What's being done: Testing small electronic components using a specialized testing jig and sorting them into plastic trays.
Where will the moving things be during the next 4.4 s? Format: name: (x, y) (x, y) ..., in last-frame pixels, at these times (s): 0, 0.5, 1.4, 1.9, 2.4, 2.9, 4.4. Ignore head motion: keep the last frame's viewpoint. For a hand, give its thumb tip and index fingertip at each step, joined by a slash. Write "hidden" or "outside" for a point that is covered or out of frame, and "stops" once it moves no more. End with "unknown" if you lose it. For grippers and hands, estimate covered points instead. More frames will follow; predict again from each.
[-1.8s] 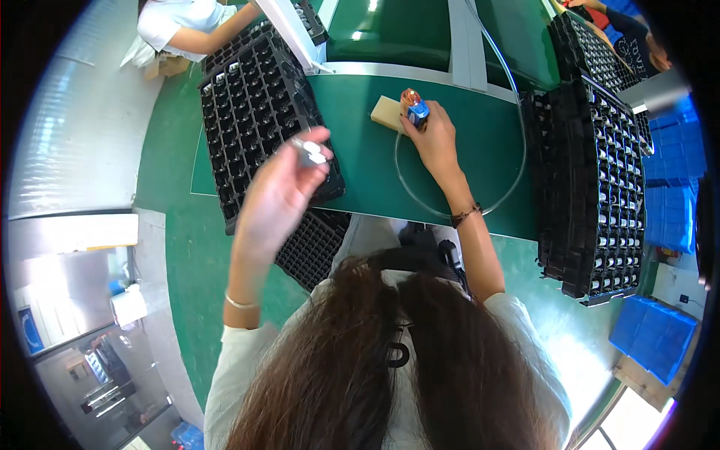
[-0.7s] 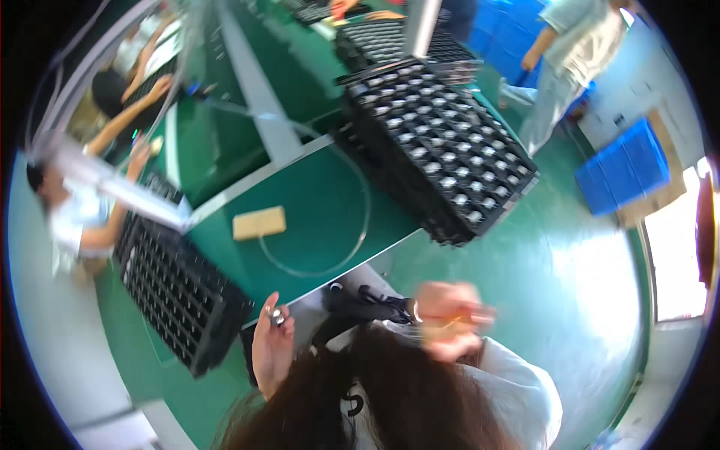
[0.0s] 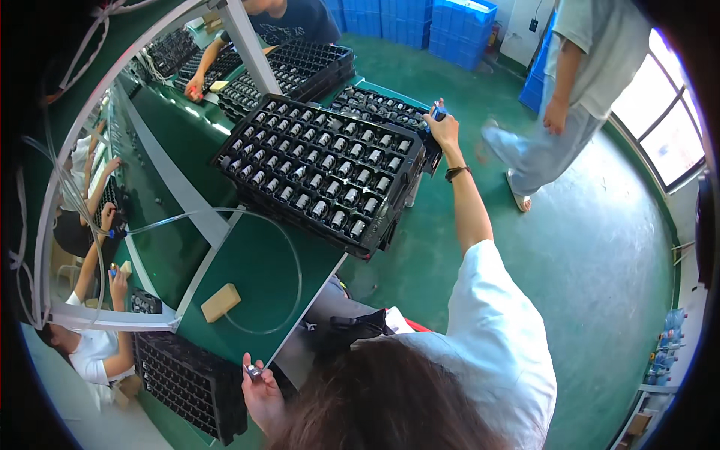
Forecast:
blue and amber handheld tester: (439, 112) (466, 176) (243, 317) (216, 289) (215, 288) (184, 236) (218, 333)
small silver and black component: (254, 371) (248, 356) (245, 332) hidden hidden hidden hidden
small silver and black component: hidden hidden hidden hidden hidden (146, 363) (217, 346)
left hand: (242, 374)/(246, 354) (250, 364)/(244, 349) (255, 343)/(245, 332) (232, 386)/(232, 370) (169, 398)/(165, 386) (149, 362)/(145, 362) (208, 351)/(202, 341)
right hand: (424, 115)/(434, 118) (483, 164)/(454, 147) (232, 314)/(234, 315) (218, 308)/(208, 284) (219, 302)/(210, 283) (182, 250)/(181, 236) (208, 331)/(206, 328)

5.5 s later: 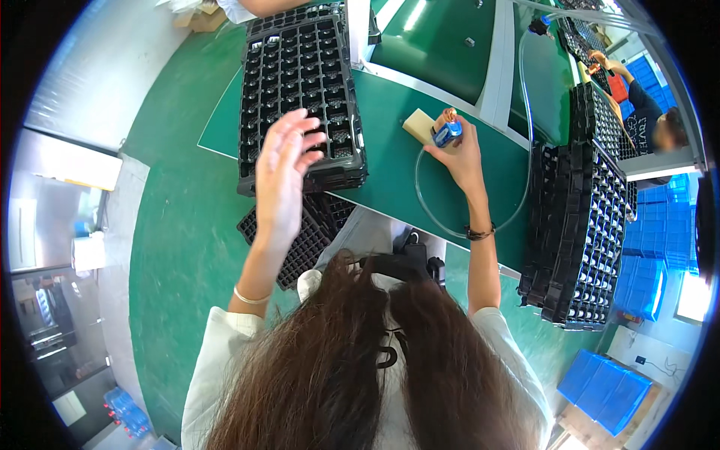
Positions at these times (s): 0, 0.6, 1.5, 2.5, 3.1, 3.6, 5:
blue and amber handheld tester: (448, 130) (456, 94) (489, 63) (469, 161) (462, 186) (462, 143) (475, 64)
small silver and black component: hidden hidden (272, 41) (421, 167) (433, 187) hidden hidden
left hand: (294, 132)/(304, 112) (286, 37)/(282, 25) (268, 38)/(264, 36) (430, 180)/(424, 167) (432, 195)/(430, 161) (423, 201)/(402, 161) (254, 57)/(252, 47)
right hand: (429, 148)/(455, 119) (438, 96)/(445, 95) (474, 50)/(482, 51) (482, 143)/(468, 129) (467, 170)/(456, 160) (450, 134)/(456, 129) (457, 59)/(467, 54)

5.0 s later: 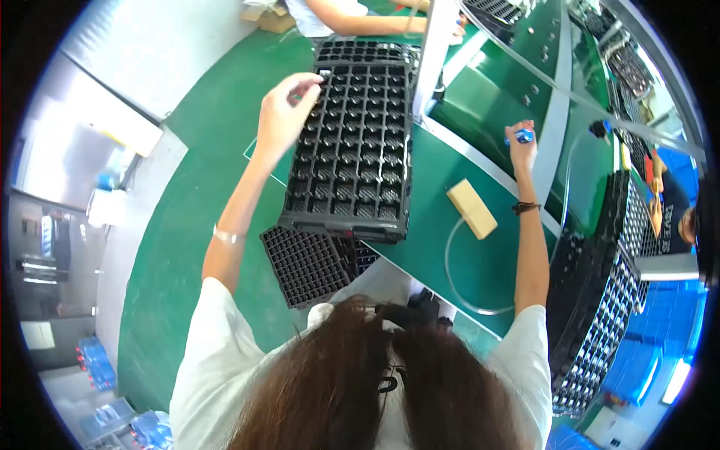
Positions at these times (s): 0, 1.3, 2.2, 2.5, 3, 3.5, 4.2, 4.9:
blue and amber handheld tester: (523, 135) (505, 240) (501, 230) (489, 201) (486, 201) (505, 160) (525, 112) (537, 118)
black plastic compartment tray: (354, 141) (354, 141) (354, 141) (354, 141) (354, 141) (354, 141) (328, 149) (243, 283)
small silver and black component: (324, 75) (445, 224) hidden hidden hidden hidden hidden hidden
left hand: (318, 91)/(318, 79) (439, 223)/(455, 205) (441, 259)/(439, 234) (427, 266)/(434, 251) (388, 263)/(398, 255) (345, 232)/(335, 224) (306, 233)/(303, 206) (195, 319)/(205, 313)
right hand: (507, 128)/(518, 123) (531, 230)/(515, 214) (498, 219)/(496, 213) (475, 194)/(488, 190) (469, 214)/(496, 198) (487, 154)/(492, 162) (513, 109)/(523, 112) (522, 109)/(533, 110)

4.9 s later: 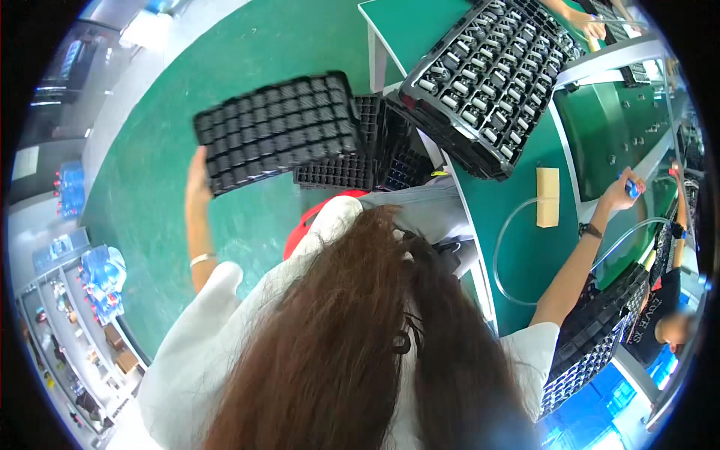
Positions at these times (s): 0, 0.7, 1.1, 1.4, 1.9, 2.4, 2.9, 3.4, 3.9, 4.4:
blue and amber handheld tester: (632, 187) (607, 252) (578, 263) (556, 278) (537, 267) (529, 267) (524, 262) (567, 217) stops
black plastic compartment tray: (278, 130) (393, 157) (408, 166) stops
small silver and black component: (506, 152) (506, 152) (509, 150) (526, 142) (509, 225) (512, 239) (504, 241) hidden hidden hidden
small silver and black component: (489, 135) (489, 135) (489, 135) (489, 135) (489, 135) (489, 135) (489, 135) (492, 136) (504, 134) (510, 210)
left hand: (204, 147)/(217, 145) (350, 132)/(339, 127) (511, 154)/(518, 143) (533, 135)/(532, 131) (517, 205)/(526, 223) (518, 242)/(523, 230) (508, 251)/(514, 236) (494, 137)/(496, 131) (501, 113)/(506, 120) (512, 203)/(519, 203)
right hand: (627, 170)/(634, 178) (611, 235)/(612, 240) (585, 249)/(587, 249) (561, 264)/(568, 262) (560, 279)/(555, 257) (542, 271)/(541, 252) (534, 262)/(532, 243) (565, 204)/(570, 205) (540, 215)/(576, 221) (551, 204)/(566, 208)

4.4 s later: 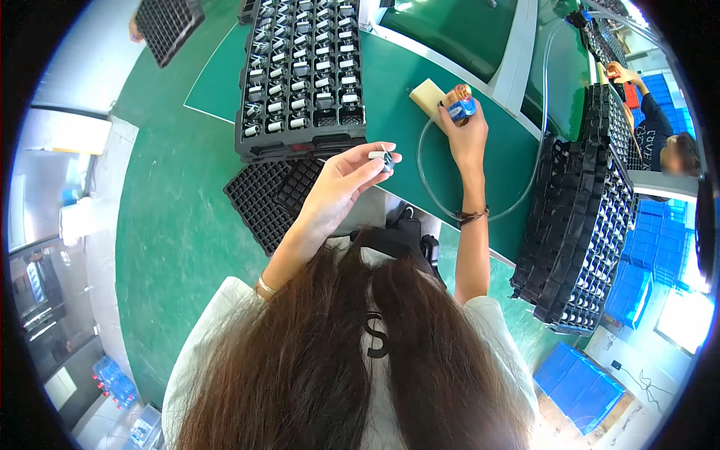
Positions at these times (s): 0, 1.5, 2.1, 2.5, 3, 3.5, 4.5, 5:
blue and amber handheld tester: (459, 105) (502, 29) (448, 169) (437, 188) (427, 196) (430, 194) (460, 105) (459, 104)
small silver and black component: (381, 161) (391, 168) (402, 165) (403, 187) (401, 197) (404, 194) hidden hidden
left hand: (376, 155)/(390, 146) (390, 167)/(400, 162) (393, 171)/(403, 153) (400, 194)/(393, 159) (398, 205)/(398, 162) (402, 202)/(399, 160) (396, 222)/(410, 232) (461, 449)/(456, 446)
right hand: (439, 111)/(458, 100) (485, 22)/(505, 24) (464, 153)/(456, 138) (454, 171)/(444, 157) (441, 177)/(432, 165) (447, 178)/(438, 166) (454, 113)/(493, 89) (540, 167)/(535, 147)

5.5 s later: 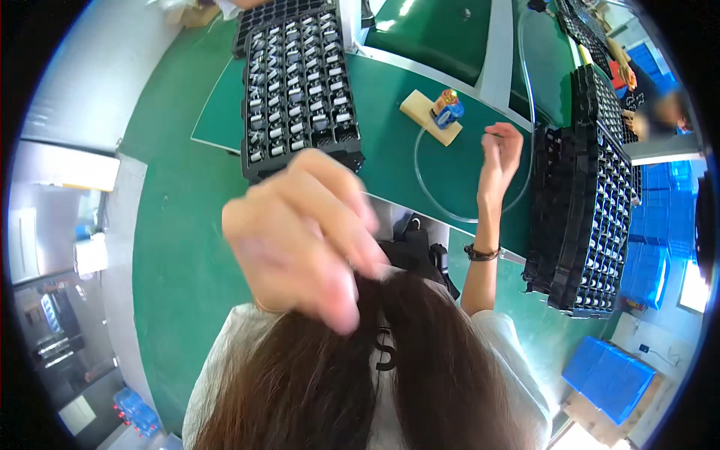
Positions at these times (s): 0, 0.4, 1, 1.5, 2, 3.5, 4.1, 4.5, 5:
blue and amber handheld tester: (447, 109) (451, 118) (447, 112) (450, 112) (467, 44) (461, 166) (462, 173) (450, 171) (447, 116)
small silver and black component: (298, 144) hidden hidden hidden (300, 147) (433, 159) (438, 167) (426, 167) hidden
left hand: (328, 296)/(335, 290) (302, 160)/(307, 155) (321, 133)/(321, 119) (281, 138)/(272, 131) (302, 146)/(298, 141) (422, 159)/(414, 143) (427, 165)/(417, 146) (425, 174)/(416, 153) (282, 150)/(277, 144)
right hand: (488, 136)/(498, 123) (434, 129)/(452, 118) (433, 120)/(452, 114) (432, 129)/(456, 108) (452, 39)/(464, 47) (479, 157)/(459, 143) (484, 162)/(462, 148) (456, 164)/(441, 152) (439, 112)/(451, 114)

